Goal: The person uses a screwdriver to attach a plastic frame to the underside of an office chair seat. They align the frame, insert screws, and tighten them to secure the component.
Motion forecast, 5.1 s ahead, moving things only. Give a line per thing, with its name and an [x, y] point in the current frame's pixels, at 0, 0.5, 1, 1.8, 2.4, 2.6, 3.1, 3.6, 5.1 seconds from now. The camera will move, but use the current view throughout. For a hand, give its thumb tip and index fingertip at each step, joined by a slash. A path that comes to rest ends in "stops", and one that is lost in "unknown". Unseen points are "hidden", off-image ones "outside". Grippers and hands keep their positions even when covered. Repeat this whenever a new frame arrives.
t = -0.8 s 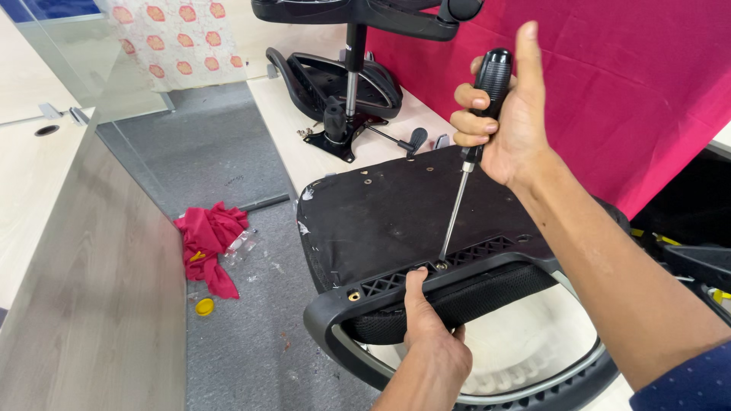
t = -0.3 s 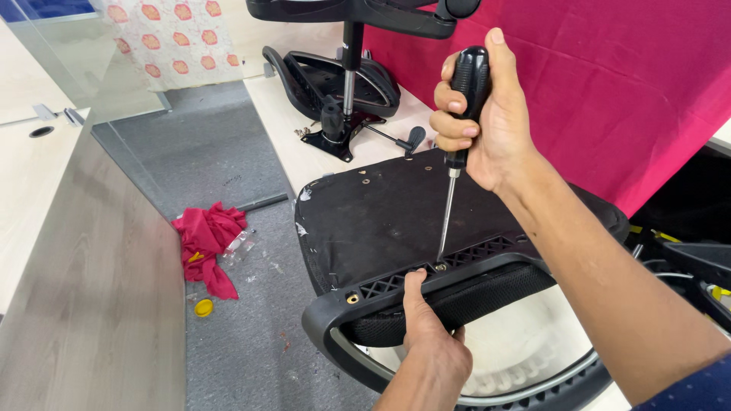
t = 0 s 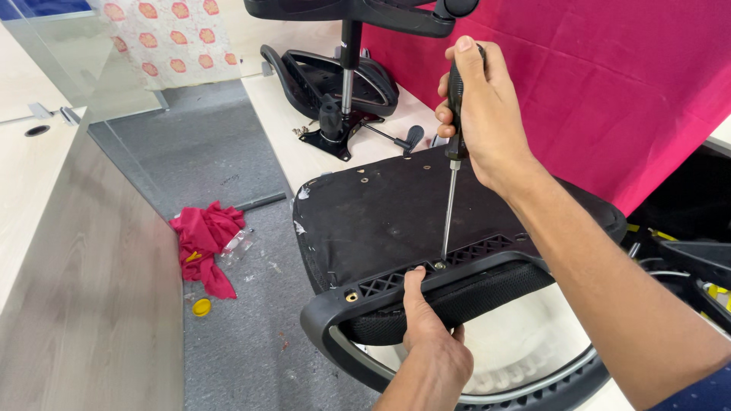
black-handled screwdriver: [456, 146] [458, 146] [449, 146] [446, 142] [444, 142] [446, 142] [442, 143] stops
black plastic armrest frame: [455, 277] [452, 274] [450, 272] [450, 271] [449, 270] [448, 269] stops
left hand: [416, 268]/[438, 297] [414, 265]/[439, 295] [412, 263]/[434, 292] [411, 262]/[436, 293] [411, 261]/[436, 291] [410, 260]/[435, 289] [411, 261]/[431, 288] [411, 262]/[433, 292] [406, 257]/[432, 286]
right hand: [468, 43]/[448, 62] [471, 39]/[455, 58] [458, 44]/[448, 67] [442, 39]/[444, 61] [435, 42]/[440, 63] [439, 39]/[443, 62] [439, 43]/[429, 66] [461, 36]/[451, 45] [448, 35]/[428, 46]

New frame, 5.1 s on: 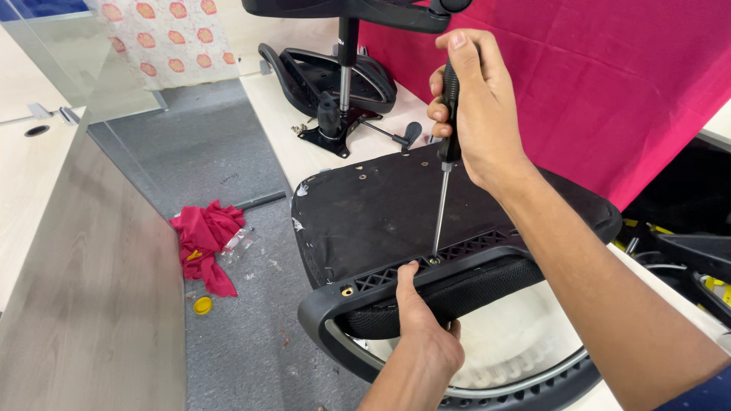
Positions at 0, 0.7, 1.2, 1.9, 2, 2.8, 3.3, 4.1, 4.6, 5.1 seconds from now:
black-handled screwdriver: [449, 148] [456, 147] [451, 150] [436, 151] [436, 154] [449, 160] [437, 160] [429, 165] [468, 163] [471, 161]
black plastic armrest frame: [449, 272] [464, 272] [464, 272] [461, 278] [462, 280] [462, 279] [460, 280] [461, 280] [470, 274] [470, 274]
left hand: [412, 260]/[437, 289] [454, 240]/[463, 227] [456, 244]/[463, 243] [443, 348]/[415, 266] [444, 343]/[415, 265] [437, 303]/[416, 271] [437, 305]/[417, 272] [442, 288]/[423, 265] [440, 127]/[459, 107] [463, 87]/[507, 92]
right hand: [461, 38]/[440, 48] [459, 38]/[455, 51] [458, 41]/[436, 58] [422, 47]/[424, 48] [424, 57]/[423, 57] [456, 48]/[437, 60] [421, 59]/[415, 68] [416, 65]/[396, 81] [476, 75]/[467, 54] [612, 218]/[636, 229]

